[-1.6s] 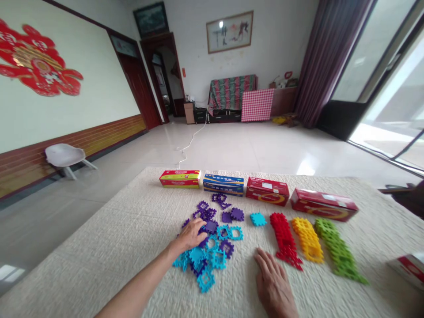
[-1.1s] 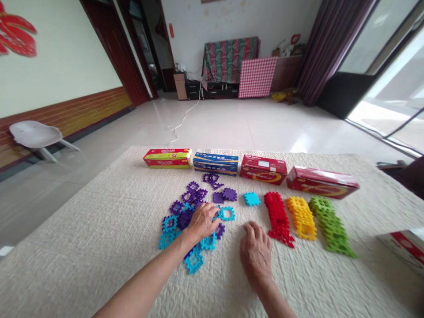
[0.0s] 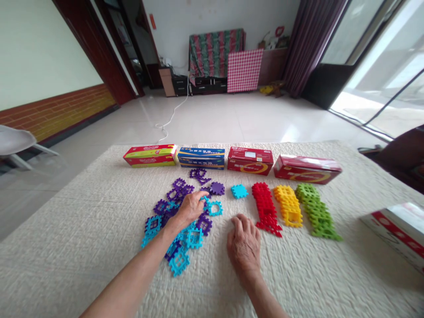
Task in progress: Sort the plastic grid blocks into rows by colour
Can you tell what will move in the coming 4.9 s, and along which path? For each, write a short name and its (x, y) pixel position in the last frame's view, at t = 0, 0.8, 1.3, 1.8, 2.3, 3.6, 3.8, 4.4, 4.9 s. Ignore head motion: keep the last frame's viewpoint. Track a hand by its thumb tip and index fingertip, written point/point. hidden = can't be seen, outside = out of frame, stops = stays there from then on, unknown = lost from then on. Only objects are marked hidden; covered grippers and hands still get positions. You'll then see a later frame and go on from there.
light blue grid block with square opening: (205, 206) (207, 205) (209, 205) (237, 190) (240, 191) stops
light blue grid block with square opening: (153, 224) (153, 224) (153, 224) (153, 224) (153, 224) (153, 224) (153, 224) (155, 223) (169, 215)
solid light blue grid block: (170, 237) (170, 237) (170, 237) (170, 237) (170, 237) (170, 237) (170, 237) (170, 237) (180, 231)
solid purple grid block: hidden (188, 204) (188, 204) (188, 204) (188, 204) (188, 204) (188, 204) (188, 204) (198, 202)
left hand: (202, 200)/(209, 194) (210, 219)/(216, 206) (211, 211)/(215, 194) (241, 195)/(241, 182) (244, 199)/(244, 182) (175, 183)/(179, 179) (159, 189)/(163, 188) (159, 196)/(163, 193) (173, 202)/(175, 196)
right hand: (236, 231)/(232, 220) (227, 248)/(219, 247) (223, 245)/(218, 247) (225, 248)/(218, 246) (225, 248)/(219, 246) (224, 241)/(220, 243) stops

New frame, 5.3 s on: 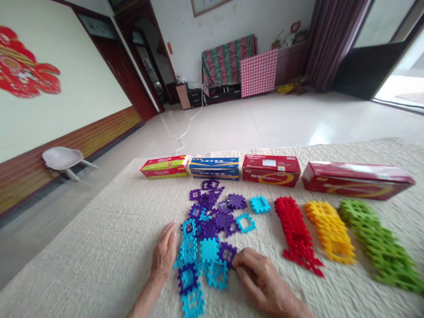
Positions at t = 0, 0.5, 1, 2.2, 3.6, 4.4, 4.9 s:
light blue grid block with round hole: (246, 223) (246, 223) (246, 223) (246, 223) (248, 231) (253, 241) (255, 233)
left hand: (174, 230)/(178, 222) (182, 234)/(186, 222) (183, 233)/(186, 222) (183, 233)/(186, 222) (212, 217)/(216, 208) (226, 228)/(230, 223) (227, 227)/(230, 222)
right hand: (241, 269)/(236, 272) (250, 248)/(243, 230) (249, 249)/(239, 234) (247, 246)/(238, 233) (247, 242)/(245, 231) (252, 244)/(248, 228) (257, 242)/(246, 224)

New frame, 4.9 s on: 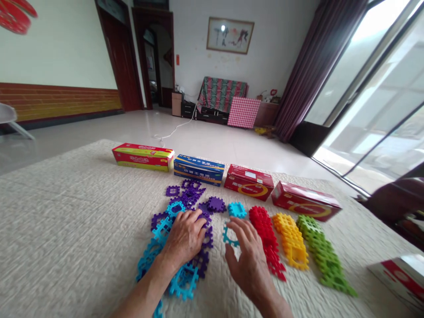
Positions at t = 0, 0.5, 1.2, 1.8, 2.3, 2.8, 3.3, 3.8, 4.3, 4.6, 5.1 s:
light blue grid block with round hole: (231, 234) (235, 207) (236, 209) (236, 209) (236, 209) (236, 209) (236, 209) (236, 209) (236, 209) (236, 209) hidden
light blue grid block with square opening: (176, 208) (176, 208) (173, 209) (193, 211) (198, 224) (201, 228) (205, 224) (207, 222) (212, 219) (212, 219) (237, 204)
left hand: (204, 227)/(208, 222) (203, 226)/(207, 222) (177, 210)/(179, 202) (191, 207)/(193, 216) (201, 210)/(199, 227) (201, 210)/(197, 226) (168, 199)/(172, 202) (177, 201)/(181, 199) (179, 200)/(184, 199) (176, 194)/(181, 195) (185, 201)/(188, 199)
right hand: (234, 243)/(226, 223) (242, 215)/(231, 199) (214, 238)/(210, 226) (210, 237)/(209, 221) (205, 237)/(208, 217) (207, 236)/(207, 218) (209, 234)/(210, 217) (209, 233)/(211, 217) (211, 230)/(216, 215) (212, 231)/(216, 215) (240, 211)/(241, 200)

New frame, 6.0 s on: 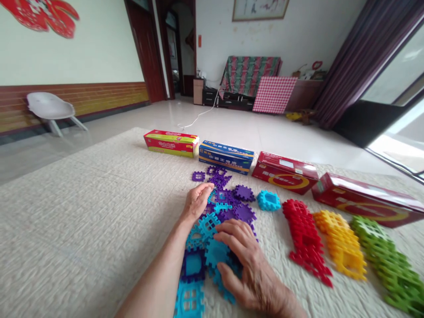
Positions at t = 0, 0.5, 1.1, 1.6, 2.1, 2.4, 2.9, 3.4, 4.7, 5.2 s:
solid light blue grid block: (217, 253) (217, 254) (220, 249) (222, 240) (220, 240) (220, 237) (226, 233) (274, 194) (264, 199) (266, 199)
right hand: (223, 263)/(213, 241) (219, 275)/(212, 244) (223, 263)/(222, 245) (229, 258)/(221, 232) (229, 260)/(220, 233) (229, 255)/(220, 231) (233, 251)/(226, 228) (279, 199)/(274, 186) (271, 209)/(252, 186) (270, 210)/(255, 186)

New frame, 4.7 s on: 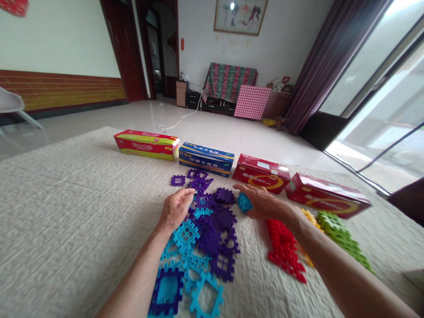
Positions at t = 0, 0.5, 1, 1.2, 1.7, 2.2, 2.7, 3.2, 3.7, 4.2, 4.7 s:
light blue four-pane grid block: (203, 212) (203, 212) (203, 212) (203, 212) (203, 212) (198, 215) (198, 212) (202, 198) (205, 206) (205, 207) (242, 190)
right hand: (251, 211)/(233, 188) (250, 211)/(236, 188) (217, 212)/(211, 208) (211, 210)/(211, 215) (210, 212)/(209, 216) (208, 213)/(205, 216) (207, 206)/(204, 209) (213, 195)/(207, 192) (217, 211)/(206, 199) (210, 214)/(201, 199) (241, 196)/(234, 182)

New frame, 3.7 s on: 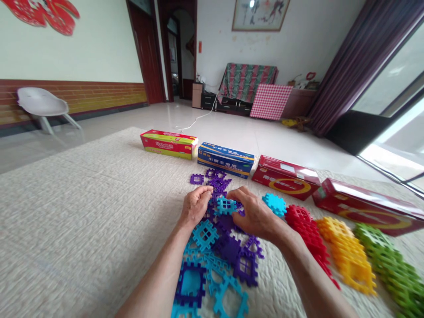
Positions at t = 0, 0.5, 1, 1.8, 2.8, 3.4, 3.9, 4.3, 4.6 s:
light blue four-pane grid block: (227, 206) (226, 207) (266, 192) (277, 201) stops
purple open-frame grid block: (222, 200) (222, 200) (222, 200) (222, 200) (231, 192) (233, 194) (236, 196) stops
light blue open-frame grid block: hidden hidden (220, 210) (220, 210) (220, 210) (217, 204) (214, 201) (242, 209) (265, 237)
right hand: (238, 212)/(226, 199) (230, 215)/(221, 199) (264, 198)/(256, 183) (243, 201)/(234, 192) (239, 191)/(231, 188) (219, 210)/(213, 200) (220, 208)/(210, 195) (249, 213)/(247, 212) (269, 242)/(267, 234)

